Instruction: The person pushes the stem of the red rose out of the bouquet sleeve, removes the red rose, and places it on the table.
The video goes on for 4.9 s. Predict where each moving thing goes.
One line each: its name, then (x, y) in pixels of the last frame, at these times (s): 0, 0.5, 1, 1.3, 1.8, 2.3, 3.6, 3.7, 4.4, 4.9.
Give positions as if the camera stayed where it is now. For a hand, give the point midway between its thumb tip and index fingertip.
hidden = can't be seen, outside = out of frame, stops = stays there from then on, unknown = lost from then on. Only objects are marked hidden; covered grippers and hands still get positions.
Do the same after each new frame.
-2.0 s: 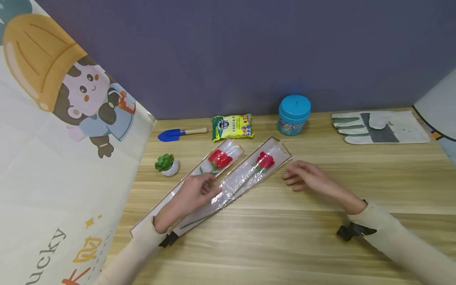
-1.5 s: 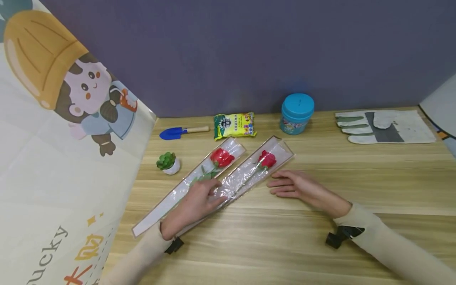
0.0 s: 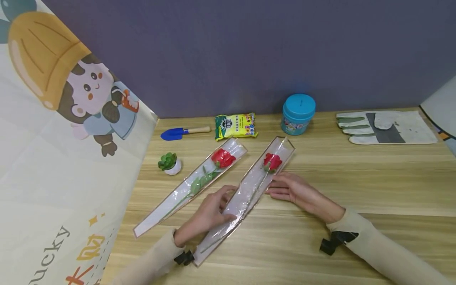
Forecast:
red rose with bare stem: (244, 203) (255, 198) (266, 190) (273, 177) (284, 160) (284, 158) (283, 153) (283, 150) (283, 145) (284, 145)
clear plastic bouquet sleeve: (247, 193) (253, 191) (261, 184) (271, 169) (281, 151) (281, 149) (279, 149) (279, 150) (277, 153) (279, 153)
left hand: (238, 204) (247, 200) (256, 195) (258, 198) (260, 201) (262, 204) (260, 205) (260, 205) (262, 202) (263, 207)
right hand: (275, 179) (272, 176) (275, 167) (281, 158) (292, 140) (291, 138) (285, 152) (283, 153) (281, 159) (282, 159)

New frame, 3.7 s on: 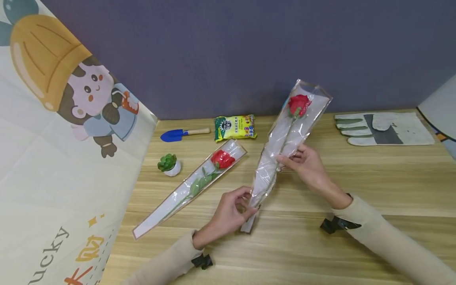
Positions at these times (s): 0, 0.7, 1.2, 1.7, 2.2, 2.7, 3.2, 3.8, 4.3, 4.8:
red rose with bare stem: (281, 151) (281, 146) (283, 145) (289, 142) (289, 141) (287, 145) (290, 149) (289, 152) (287, 156) (284, 153)
clear plastic bouquet sleeve: (278, 150) (276, 153) (278, 154) (280, 152) (279, 154) (278, 161) (280, 165) (280, 165) (277, 170) (274, 173)
right hand: (282, 154) (280, 160) (281, 160) (287, 153) (287, 154) (290, 146) (298, 137) (296, 141) (293, 146) (287, 151)

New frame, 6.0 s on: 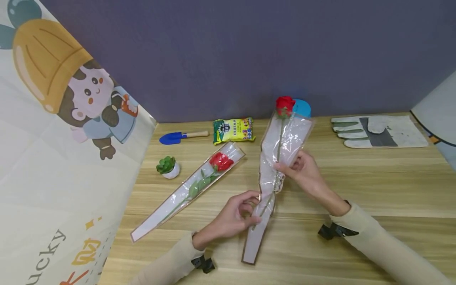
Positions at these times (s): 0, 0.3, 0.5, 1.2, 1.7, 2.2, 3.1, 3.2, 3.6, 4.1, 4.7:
red rose with bare stem: (279, 153) (275, 152) (272, 149) (274, 149) (282, 144) (294, 136) (292, 140) (292, 141) (290, 144) (287, 148) (291, 155)
clear plastic bouquet sleeve: (271, 177) (269, 178) (267, 179) (268, 179) (272, 175) (280, 170) (277, 173) (277, 173) (276, 176) (273, 181) (277, 188)
left hand: (265, 211) (262, 208) (261, 205) (263, 206) (264, 208) (267, 212) (269, 188) (270, 188) (272, 190) (273, 193) (276, 200)
right hand: (280, 161) (277, 166) (274, 167) (275, 167) (281, 161) (295, 152) (293, 155) (293, 155) (291, 158) (292, 154) (295, 144)

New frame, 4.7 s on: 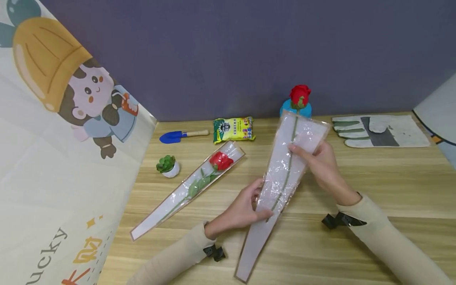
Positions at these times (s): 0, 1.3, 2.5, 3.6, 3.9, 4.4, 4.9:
red rose with bare stem: (291, 154) (287, 152) (287, 154) (296, 167) (297, 166) (307, 158) (332, 147)
clear plastic bouquet sleeve: (277, 188) (275, 193) (274, 192) (275, 198) (275, 198) (266, 198) (255, 201)
left hand: (276, 199) (275, 201) (274, 202) (270, 216) (268, 218) (262, 211) (251, 203)
right hand: (295, 143) (290, 151) (297, 147) (313, 131) (312, 134) (324, 127) (358, 122)

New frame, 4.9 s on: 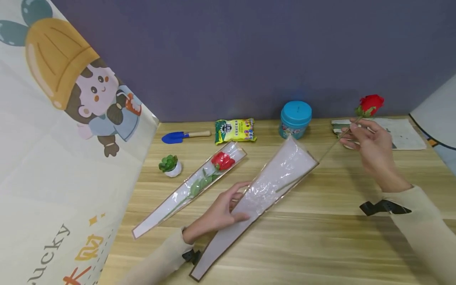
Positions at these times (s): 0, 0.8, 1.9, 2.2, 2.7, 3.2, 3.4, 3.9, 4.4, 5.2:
red rose with bare stem: (332, 147) (393, 142) (322, 200) (320, 201) stops
clear plastic bouquet sleeve: (256, 199) (240, 201) (240, 199) (240, 199) (239, 201) (241, 205) stops
left hand: (253, 202) (240, 204) (236, 202) (237, 203) (236, 202) (228, 204) (223, 202) (199, 183) (197, 181) (201, 183)
right hand: (357, 123) (413, 127) (317, 164) (314, 165) (312, 166) (316, 162) (307, 162) (262, 170) (232, 176) (228, 176)

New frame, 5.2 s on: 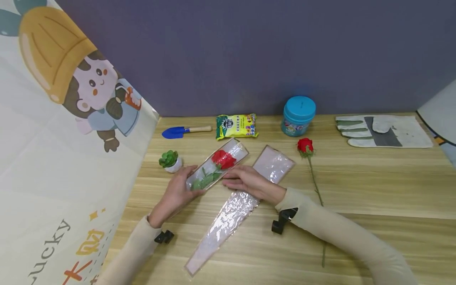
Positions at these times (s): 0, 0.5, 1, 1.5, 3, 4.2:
wrapped leafy red rose: (199, 183) (200, 183) (206, 183) (216, 183) (256, 161) (262, 164)
left hand: (202, 180) (204, 183) (211, 180) (225, 177) (241, 192) (252, 199)
right hand: (229, 173) (230, 172) (230, 170) (234, 164) (275, 134) (279, 133)

